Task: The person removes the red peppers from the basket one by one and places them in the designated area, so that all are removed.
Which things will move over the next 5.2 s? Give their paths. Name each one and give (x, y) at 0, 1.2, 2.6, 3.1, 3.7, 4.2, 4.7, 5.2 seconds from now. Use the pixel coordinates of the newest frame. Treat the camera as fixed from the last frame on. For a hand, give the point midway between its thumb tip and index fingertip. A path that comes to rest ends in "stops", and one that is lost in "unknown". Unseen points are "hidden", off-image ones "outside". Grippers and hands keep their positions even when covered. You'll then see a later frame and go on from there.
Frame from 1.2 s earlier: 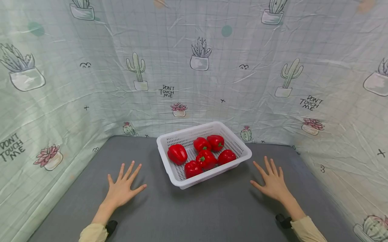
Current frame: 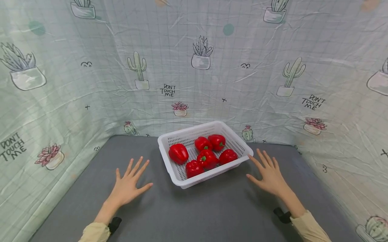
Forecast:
right hand: (247, 166) (234, 159) (213, 154) (205, 155) (201, 158) stops

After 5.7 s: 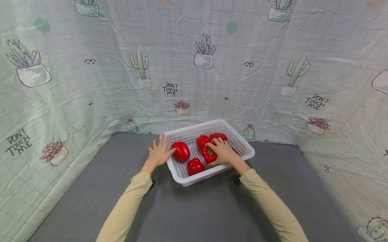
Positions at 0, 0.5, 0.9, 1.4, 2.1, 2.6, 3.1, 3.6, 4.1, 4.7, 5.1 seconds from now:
red bell pepper: (210, 155) (213, 152) (218, 151) (225, 149) (236, 147) (247, 146) (262, 143) (267, 144) (265, 148) stops
right hand: (205, 156) (209, 154) (214, 151) (220, 149) (233, 149) (246, 147) (261, 142) (266, 142) (264, 146) (263, 148) (262, 149)

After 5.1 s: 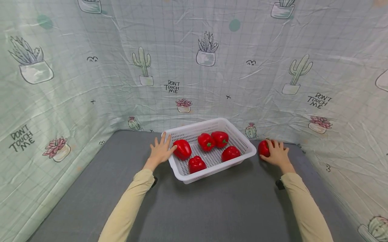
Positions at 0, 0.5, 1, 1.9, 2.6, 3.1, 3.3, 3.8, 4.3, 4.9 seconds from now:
right hand: (264, 148) (264, 149) (264, 149) (258, 143) (241, 144) (232, 145) (229, 146) (226, 147) (224, 148) (224, 151)

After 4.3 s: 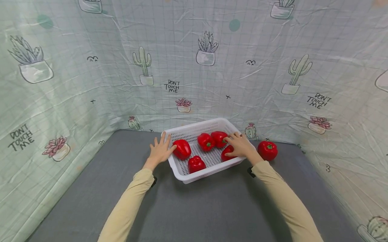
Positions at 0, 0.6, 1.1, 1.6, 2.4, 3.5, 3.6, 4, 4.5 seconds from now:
red bell pepper: (228, 153) (228, 153) (227, 153) (227, 149) (227, 142) (231, 139) stops
right hand: (224, 148) (223, 151) (223, 152) (222, 150) (223, 144) (227, 139) stops

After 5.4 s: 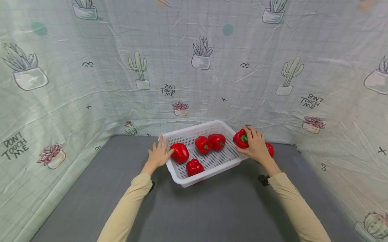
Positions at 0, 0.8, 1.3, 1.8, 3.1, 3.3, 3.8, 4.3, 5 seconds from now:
red bell pepper: (242, 139) (265, 142) (276, 144) (284, 145) (283, 153) stops
right hand: (239, 138) (263, 141) (274, 143) (283, 143) (280, 151) (278, 152) (278, 155) stops

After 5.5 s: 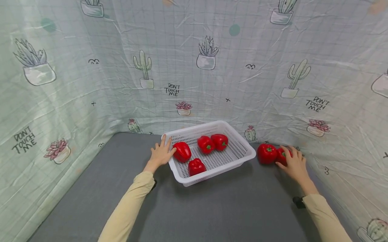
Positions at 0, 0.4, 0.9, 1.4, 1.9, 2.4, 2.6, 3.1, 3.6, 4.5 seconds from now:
right hand: (279, 155) (270, 154) (250, 157) (227, 159) (208, 160) (198, 160) (196, 161) stops

